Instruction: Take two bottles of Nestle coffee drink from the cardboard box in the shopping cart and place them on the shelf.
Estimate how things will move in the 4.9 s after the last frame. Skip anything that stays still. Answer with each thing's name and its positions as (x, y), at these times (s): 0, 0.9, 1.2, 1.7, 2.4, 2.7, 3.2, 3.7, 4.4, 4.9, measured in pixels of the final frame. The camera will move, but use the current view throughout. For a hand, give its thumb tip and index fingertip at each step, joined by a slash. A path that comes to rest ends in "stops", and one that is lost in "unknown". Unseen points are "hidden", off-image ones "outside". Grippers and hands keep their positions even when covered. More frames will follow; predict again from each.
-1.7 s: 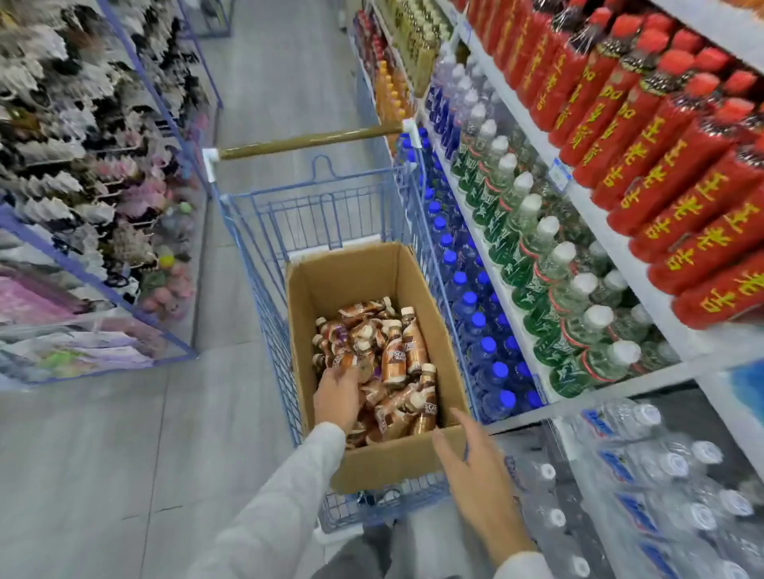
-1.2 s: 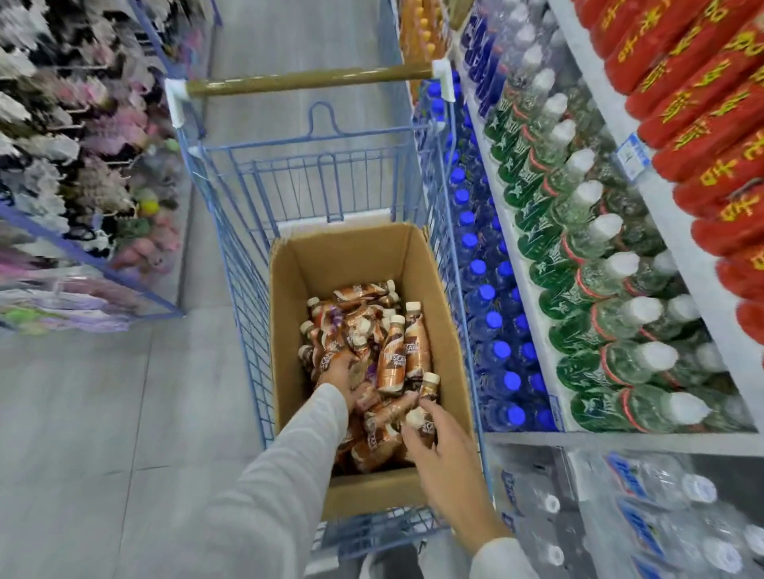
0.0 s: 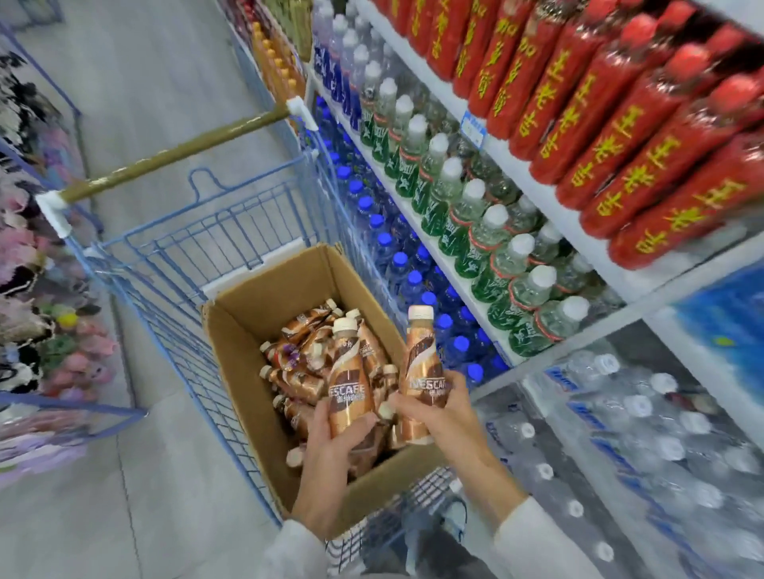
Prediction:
brown Nescafe coffee bottle: (347, 380) outside hidden outside outside outside outside outside outside outside
brown Nescafe coffee bottle: (421, 374) outside hidden outside outside outside outside outside outside outside
left hand: (383, 410)/(350, 382) outside outside outside outside outside outside outside outside outside
right hand: (399, 397)/(426, 374) outside unknown

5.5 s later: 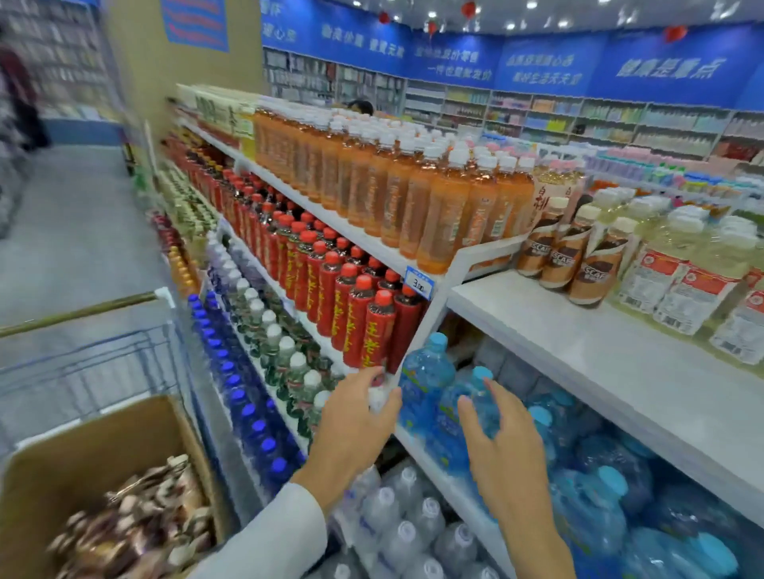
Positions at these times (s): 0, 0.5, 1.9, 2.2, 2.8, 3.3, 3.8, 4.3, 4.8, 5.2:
brown Nescafe coffee bottle: hidden hidden (51, 539) (39, 516) (234, 383) (452, 340) (643, 305) (624, 301) (623, 280) (630, 273)
brown Nescafe coffee bottle: hidden hidden (172, 535) (148, 548) (273, 395) (490, 373) (697, 326) (675, 325) (663, 301) (670, 293)
left hand: (398, 386)/(386, 363) (143, 508)/(135, 498) (80, 556)/outside (79, 544)/(59, 552) (252, 430)/(247, 409) (461, 399)/(451, 360) (625, 332)/(620, 303) (610, 343)/(612, 308) (623, 327)/(606, 303) (628, 312)/(609, 297)
right hand: (461, 399)/(482, 375) (233, 470)/(252, 447) outside/(204, 562) (124, 577)/(180, 570) (267, 437)/(289, 418) (474, 414)/(498, 391) (649, 340)/(702, 329) (628, 353)/(682, 338) (631, 330)/(672, 324) (646, 321)/(673, 312)

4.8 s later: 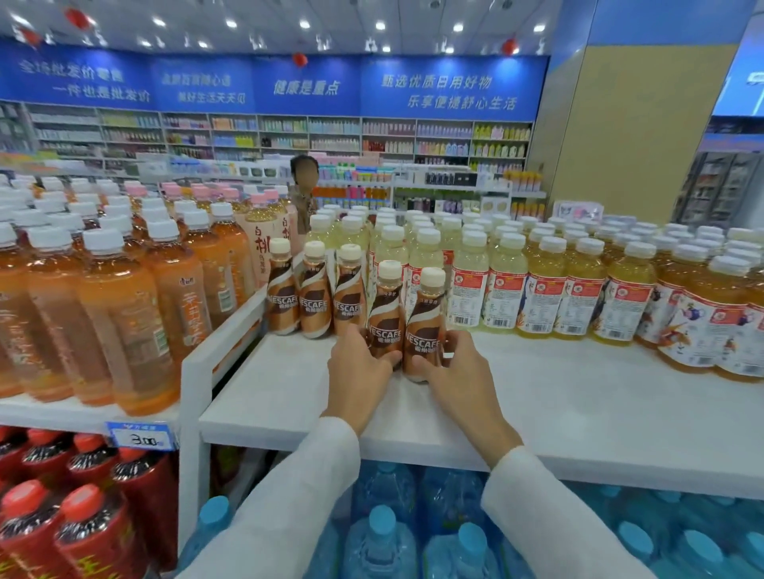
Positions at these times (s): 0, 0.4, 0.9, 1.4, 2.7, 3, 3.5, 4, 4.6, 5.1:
brown Nescafe coffee bottle: (384, 316) (384, 301) (384, 297) stops
brown Nescafe coffee bottle: (424, 325) (420, 306) (420, 301) stops
left hand: (402, 353)/(377, 335) (397, 331)/(375, 323) (398, 326)/(371, 319) (396, 325)/(369, 318) outside outside unknown
right hand: (411, 358)/(435, 335) (414, 336)/(426, 315) (419, 331)/(425, 306) (417, 330)/(424, 306) outside/(280, 533) outside outside outside outside outside

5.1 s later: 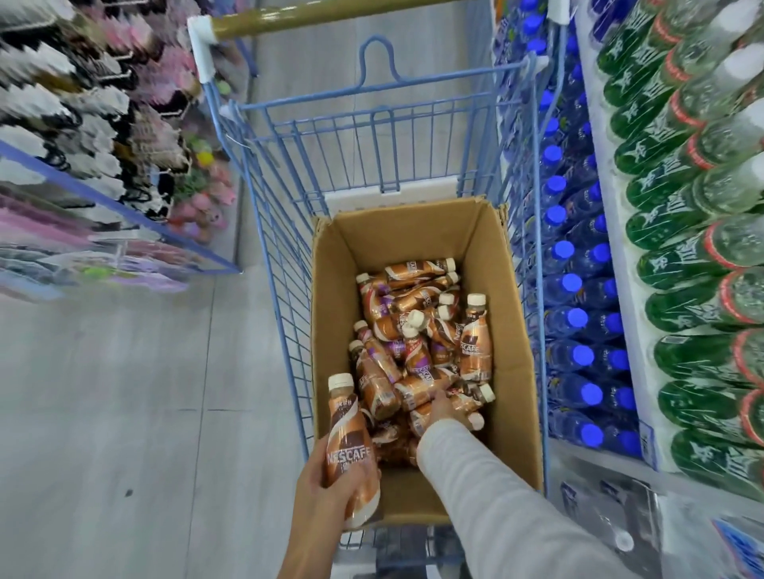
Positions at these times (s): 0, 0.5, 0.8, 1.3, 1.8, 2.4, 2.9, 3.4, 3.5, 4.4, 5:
brown Nescafe coffee bottle: (351, 451) (398, 453) outside hidden hidden hidden hidden hidden hidden hidden hidden
brown Nescafe coffee bottle: (448, 408) (468, 424) (705, 556) hidden hidden hidden hidden hidden hidden hidden hidden
left hand: (372, 466)/(345, 436) (413, 458)/(391, 418) (612, 542)/(547, 438) unknown
right hand: (434, 383)/(436, 413) (462, 409)/(466, 404) outside/(677, 493) unknown

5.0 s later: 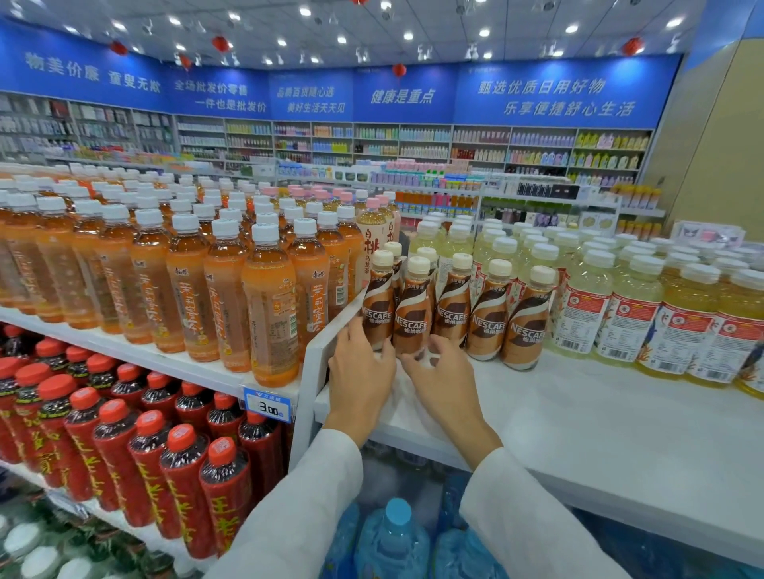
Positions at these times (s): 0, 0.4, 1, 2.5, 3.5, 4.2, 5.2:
brown Nescafe coffee bottle: hidden hidden hidden hidden outside outside (457, 358)
brown Nescafe coffee bottle: hidden hidden hidden outside outside outside (514, 373)
left hand: (388, 337)/(363, 312) (356, 424)/(333, 398) outside outside outside outside (461, 398)/(447, 350)
right hand: (405, 352)/(423, 335) (420, 433)/(427, 395) outside outside outside outside (491, 406)/(517, 370)

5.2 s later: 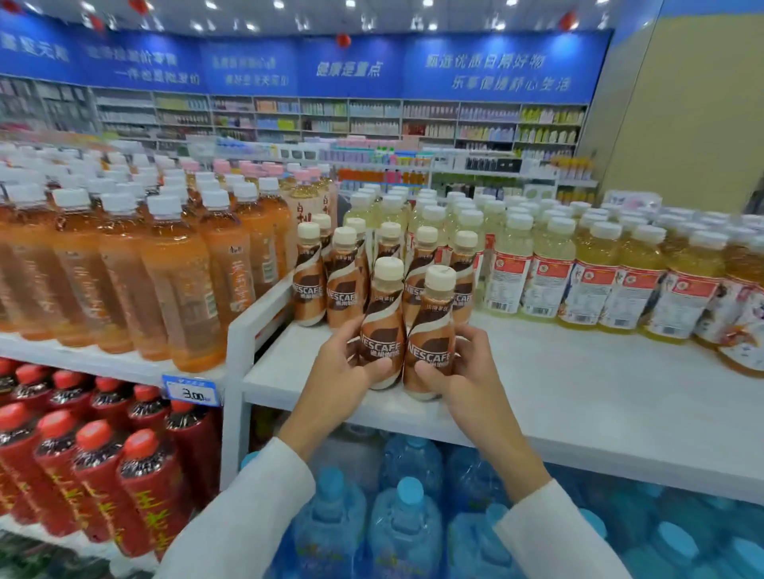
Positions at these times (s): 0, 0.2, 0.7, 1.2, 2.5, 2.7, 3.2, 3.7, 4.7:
brown Nescafe coffee bottle: (382, 325) (381, 322) (378, 295) (380, 288) (380, 287) (380, 287) hidden hidden hidden
brown Nescafe coffee bottle: (431, 333) (429, 331) (415, 304) (416, 293) (418, 294) (418, 294) hidden hidden hidden
left hand: (389, 364)/(375, 318) (396, 369)/(369, 322) (394, 331)/(365, 310) (392, 321)/(363, 302) (384, 326)/(361, 314) (354, 366)/(337, 349) outside outside outside
right hand: (415, 369)/(439, 331) (410, 378)/(448, 340) (397, 339)/(429, 313) (402, 326)/(430, 305) (409, 351)/(428, 327) (401, 387)/(414, 356) outside outside outside

